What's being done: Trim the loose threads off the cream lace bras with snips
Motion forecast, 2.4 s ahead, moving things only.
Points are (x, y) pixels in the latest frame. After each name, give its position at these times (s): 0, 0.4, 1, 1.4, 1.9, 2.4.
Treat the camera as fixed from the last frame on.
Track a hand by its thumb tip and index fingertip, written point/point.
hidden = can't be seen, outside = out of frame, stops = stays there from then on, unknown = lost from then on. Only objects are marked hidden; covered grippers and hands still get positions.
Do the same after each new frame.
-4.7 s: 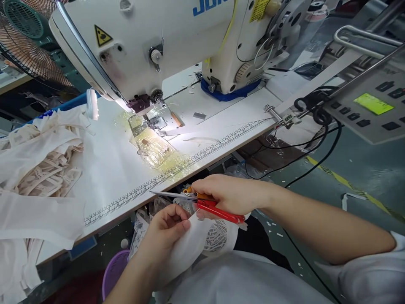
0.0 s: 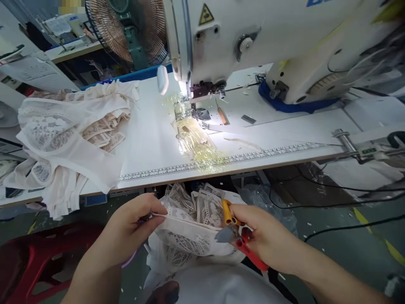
red and orange handled scissors: (237, 233) (257, 235) (276, 207) (269, 200) (256, 223) (257, 223)
cream lace bra: (193, 238) (205, 244) (229, 249) (223, 245) (217, 241) (216, 241)
left hand: (159, 215)/(165, 218) (196, 216)/(197, 189) (227, 217)/(232, 188) (231, 209)/(228, 222) (228, 206)/(223, 215) (228, 209)/(219, 215)
right hand: (236, 239)/(234, 238) (237, 242)/(245, 241) (237, 214)/(248, 210) (246, 216)/(244, 208) (263, 253)/(268, 237) (253, 254)/(276, 238)

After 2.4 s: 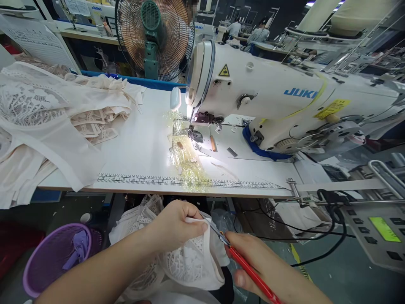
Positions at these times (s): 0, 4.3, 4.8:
red and orange handled scissors: (229, 246) hidden (251, 183)
cream lace bra: (41, 118) hidden (187, 229)
cream lace bra: hidden (124, 117) (131, 127)
left hand: (209, 228)/(199, 233) (97, 111)/(99, 104) (172, 247)/(186, 238)

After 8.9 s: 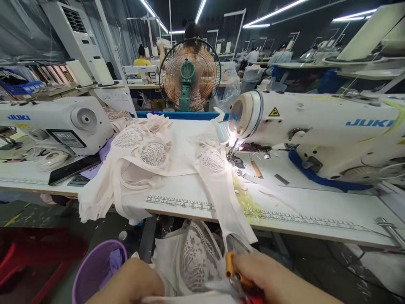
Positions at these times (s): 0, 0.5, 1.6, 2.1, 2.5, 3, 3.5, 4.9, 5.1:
red and orange handled scissors: hidden (227, 250) (215, 226) (208, 227) (208, 226) (205, 229) (224, 267) (219, 269) (249, 288)
cream lace bra: (190, 297) (227, 295) (244, 287) (247, 289) (247, 290) (249, 288) (205, 273) (208, 278) outside
left hand: (164, 297)/(159, 303) (189, 268)/(193, 263) (208, 249)/(198, 254) (206, 245)/(202, 246) (215, 240)/(213, 245) (214, 241)/(210, 248) (191, 228)/(186, 242) (197, 247)/(192, 260) outside/(232, 294)

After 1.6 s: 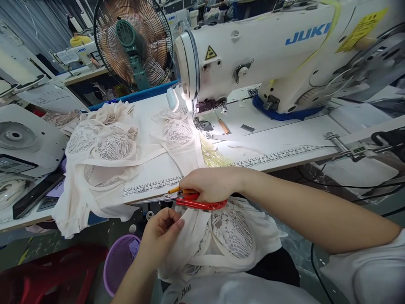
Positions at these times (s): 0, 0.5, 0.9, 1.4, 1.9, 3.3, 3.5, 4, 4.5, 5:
red and orange handled scissors: (182, 198) (175, 202) (177, 200) (175, 203) (201, 227) (201, 229) (219, 237) (264, 232) (273, 208) (239, 237)
cream lace bra: (218, 236) (221, 237) (220, 238) (222, 236) (185, 239) (189, 241) (203, 263) (227, 263) (228, 242) (208, 253)
left hand: (183, 219)/(178, 226) (181, 216)/(180, 218) (186, 210)/(189, 213) (187, 210)/(189, 216) (165, 207)/(167, 220) (176, 220)/(174, 233) (205, 257)/(205, 248) (206, 249)/(209, 244) (202, 243)/(200, 247) (195, 238)/(196, 245)
right hand: (196, 202)/(198, 197) (194, 204)/(195, 201) (191, 205)/(193, 200) (191, 208)/(193, 201) (203, 247)/(214, 240) (199, 248)/(214, 246) (209, 259)/(216, 245) (241, 237)/(251, 242) (264, 216)/(282, 222) (230, 243)/(245, 240)

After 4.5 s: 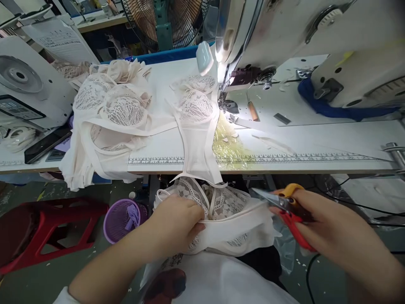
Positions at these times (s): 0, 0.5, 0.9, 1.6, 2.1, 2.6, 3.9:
red and orange handled scissors: (288, 209) (242, 229) (247, 233) (318, 227) (320, 209) (291, 209) (272, 219)
cream lace bra: (228, 230) (205, 235) (203, 235) (249, 256) (252, 255) (243, 247) (232, 244)
left hand: (200, 224)/(197, 227) (195, 219)/(193, 225) (170, 212)/(169, 220) (255, 214)/(261, 178) (263, 215)/(259, 185) (254, 206)/(248, 217) (247, 201)/(236, 210)
right hand: (274, 215)/(294, 225) (230, 231)/(248, 232) (243, 236)/(252, 239) (277, 227)/(281, 227) (273, 207)/(289, 210) (304, 240)/(271, 218) (264, 229)/(285, 237)

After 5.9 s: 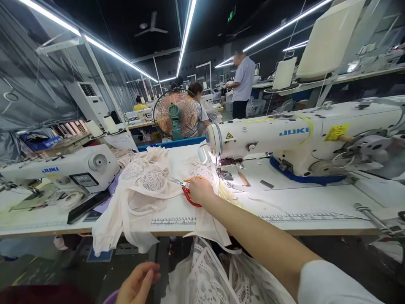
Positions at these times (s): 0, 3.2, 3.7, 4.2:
red and orange handled scissors: (185, 186) hidden hidden (233, 238)
cream lace bra: (184, 184) (213, 267) (186, 261) (200, 256)
left hand: (157, 267)/(159, 266) (150, 256)/(154, 244) (145, 270)/(140, 260) (204, 299)/(223, 290)

